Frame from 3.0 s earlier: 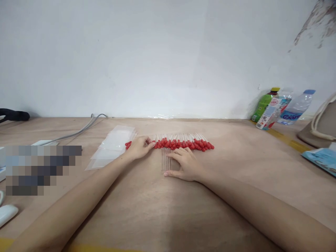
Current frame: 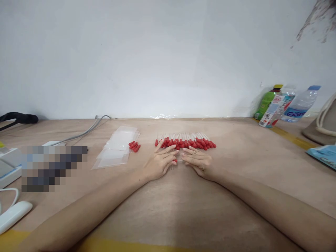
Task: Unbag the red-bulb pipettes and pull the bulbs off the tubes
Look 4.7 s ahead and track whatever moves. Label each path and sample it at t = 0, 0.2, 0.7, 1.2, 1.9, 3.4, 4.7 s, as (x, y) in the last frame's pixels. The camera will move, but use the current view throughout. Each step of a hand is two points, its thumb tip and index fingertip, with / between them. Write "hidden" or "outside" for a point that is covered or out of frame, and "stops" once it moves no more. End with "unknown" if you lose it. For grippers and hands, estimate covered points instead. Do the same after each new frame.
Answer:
red rubber bulb: (175, 162) (167, 158) (142, 140) hidden hidden hidden hidden
clear glass pipette tube: (183, 162) (187, 158) (180, 154) (175, 160) stops
red rubber bulb: hidden hidden (156, 143) (156, 143) (149, 135) (175, 157) (155, 139)
clear glass pipette tube: hidden hidden (158, 137) (158, 137) (152, 126) (183, 159) (187, 155)
left hand: (176, 162)/(177, 161) (168, 159)/(171, 158) (143, 141)/(143, 138) (151, 142)/(148, 142) (150, 136)/(147, 139) (176, 160)/(179, 157) (153, 142)/(156, 140)
right hand: (189, 162)/(180, 160) (194, 159)/(185, 156) (183, 156)/(179, 156) (171, 168)/(173, 159) (189, 158)/(186, 155) (184, 161)/(176, 156) (193, 156)/(186, 152)

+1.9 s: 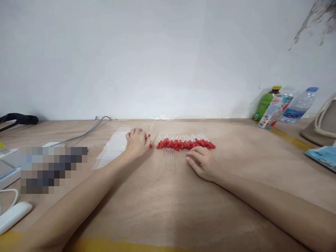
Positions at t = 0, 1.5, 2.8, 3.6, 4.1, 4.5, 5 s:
red rubber bulb: (149, 137) (175, 158) (155, 141) (138, 141) hidden hidden hidden
clear glass pipette tube: (152, 127) (182, 160) (186, 156) (177, 159) stops
left hand: (150, 137)/(147, 140) (176, 161)/(178, 158) (153, 143)/(156, 141) (146, 143)/(142, 143) (161, 138)/(158, 144) (157, 139)/(156, 145) (159, 143)/(150, 150)
right hand: (188, 159)/(186, 156) (183, 162)/(176, 157) (193, 157)/(186, 153) (175, 164)/(177, 160) (173, 169)/(174, 159) (180, 162)/(180, 158) (186, 164)/(186, 161)

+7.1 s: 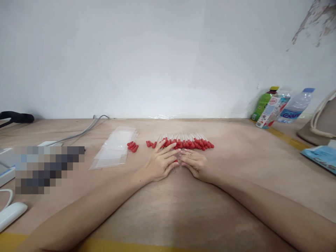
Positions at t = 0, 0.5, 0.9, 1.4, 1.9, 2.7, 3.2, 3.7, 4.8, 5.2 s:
red rubber bulb: (176, 162) (174, 166) (152, 142) (139, 145) hidden hidden hidden hidden hidden hidden
clear glass pipette tube: (183, 163) (181, 166) (188, 157) (187, 155) (184, 159) (178, 161) stops
red rubber bulb: hidden hidden hidden hidden hidden hidden hidden (150, 143) (176, 161) (176, 164)
clear glass pipette tube: hidden hidden hidden hidden hidden hidden hidden (156, 137) (182, 162) (182, 165)
left hand: (177, 164)/(178, 162) (175, 166)/(175, 167) (153, 143)/(156, 145) (142, 145)/(140, 145) (155, 143)/(153, 142) (156, 139)/(151, 140) (155, 144)/(147, 144) (151, 144)/(146, 146) (177, 162)/(178, 159) (177, 166)/(177, 165)
right hand: (184, 164)/(178, 161) (187, 166)/(179, 163) (193, 160)/(186, 154) (193, 158)/(190, 158) (184, 163)/(182, 158) (180, 172)/(176, 155) (180, 172)/(178, 156) (180, 171)/(178, 156) (182, 165)/(176, 158) (184, 168)/(176, 163)

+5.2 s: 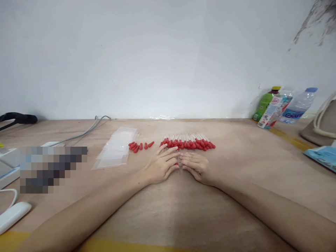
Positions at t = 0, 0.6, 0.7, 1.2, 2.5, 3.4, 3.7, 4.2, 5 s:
red rubber bulb: (177, 165) (175, 167) (175, 168) (155, 145) hidden hidden hidden hidden hidden
clear glass pipette tube: (183, 165) (182, 167) (182, 168) (191, 157) (181, 162) hidden hidden hidden hidden
red rubber bulb: hidden hidden hidden hidden (165, 142) (170, 158) (173, 161) (175, 162) (176, 166)
clear glass pipette tube: hidden hidden hidden hidden hidden (183, 155) (185, 161) (183, 163) (182, 167)
left hand: (178, 166)/(178, 165) (176, 168)/(177, 169) (176, 168)/(176, 170) (156, 146)/(157, 149) (167, 141)/(161, 142) (166, 160)/(165, 158) (170, 163)/(171, 158) (178, 163)/(179, 159) (178, 168)/(180, 167)
right hand: (185, 168)/(178, 164) (188, 169)/(178, 166) (189, 169)/(179, 166) (195, 161)/(189, 156) (181, 169)/(180, 158) (187, 163)/(183, 149) (187, 163)/(182, 159) (184, 165)/(179, 157) (187, 169)/(179, 165)

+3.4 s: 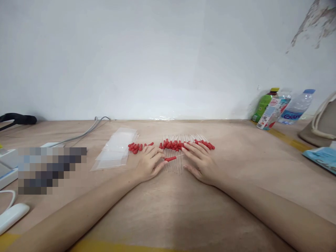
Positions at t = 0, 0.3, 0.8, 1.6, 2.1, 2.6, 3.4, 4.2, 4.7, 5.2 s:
red rubber bulb: (170, 159) (172, 162) (175, 163) (176, 167) (173, 169) (133, 135) hidden hidden hidden hidden
clear glass pipette tube: (183, 156) (185, 162) (183, 164) (182, 168) (182, 169) (193, 154) (185, 161) (182, 163) stops
red rubber bulb: hidden hidden hidden hidden hidden (160, 146) (160, 146) (160, 141) (174, 159) (176, 162)
clear glass pipette tube: hidden hidden hidden hidden hidden (162, 139) (162, 139) (170, 132) (185, 160) (185, 163)
left hand: (166, 161)/(165, 159) (170, 164)/(171, 159) (177, 164)/(179, 160) (178, 169)/(179, 168) (176, 170)/(175, 169) (133, 136)/(135, 134) (153, 141)/(150, 142) (158, 141)/(156, 144) (170, 160)/(169, 162) (178, 164)/(179, 160)
right hand: (186, 164)/(182, 150) (187, 164)/(182, 160) (184, 166)/(178, 158) (187, 170)/(178, 166) (191, 170)/(181, 166) (198, 157)/(192, 152) (188, 163)/(187, 159) (189, 161)/(188, 146) (186, 165)/(182, 151) (186, 165)/(179, 157)

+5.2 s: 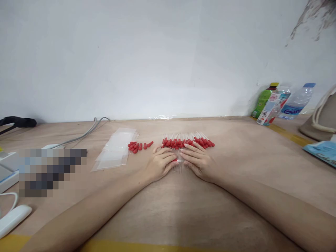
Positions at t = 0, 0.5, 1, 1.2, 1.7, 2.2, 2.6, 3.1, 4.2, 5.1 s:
red rubber bulb: (175, 160) (178, 163) (176, 165) (175, 167) (129, 132) (130, 136) hidden hidden hidden hidden
clear glass pipette tube: (184, 161) (184, 164) (183, 165) (183, 167) (192, 152) (192, 155) (186, 160) (185, 160) hidden hidden
glass pipette with red bulb: hidden hidden hidden hidden hidden hidden (164, 141) (162, 140) (178, 161) (179, 164)
left hand: (178, 162)/(178, 159) (178, 164)/(179, 164) (177, 166)/(178, 166) (176, 167)/(177, 168) (132, 135)/(134, 132) (132, 135)/(131, 137) (163, 141)/(160, 142) (165, 137)/(162, 141) (174, 165)/(174, 156) (177, 165)/(180, 164)
right hand: (186, 163)/(178, 155) (186, 166)/(177, 160) (188, 167)/(179, 164) (191, 168)/(182, 164) (199, 155)/(192, 149) (195, 156)/(193, 156) (186, 163)/(186, 158) (187, 161)/(186, 156) (186, 164)/(181, 159) (185, 167)/(177, 163)

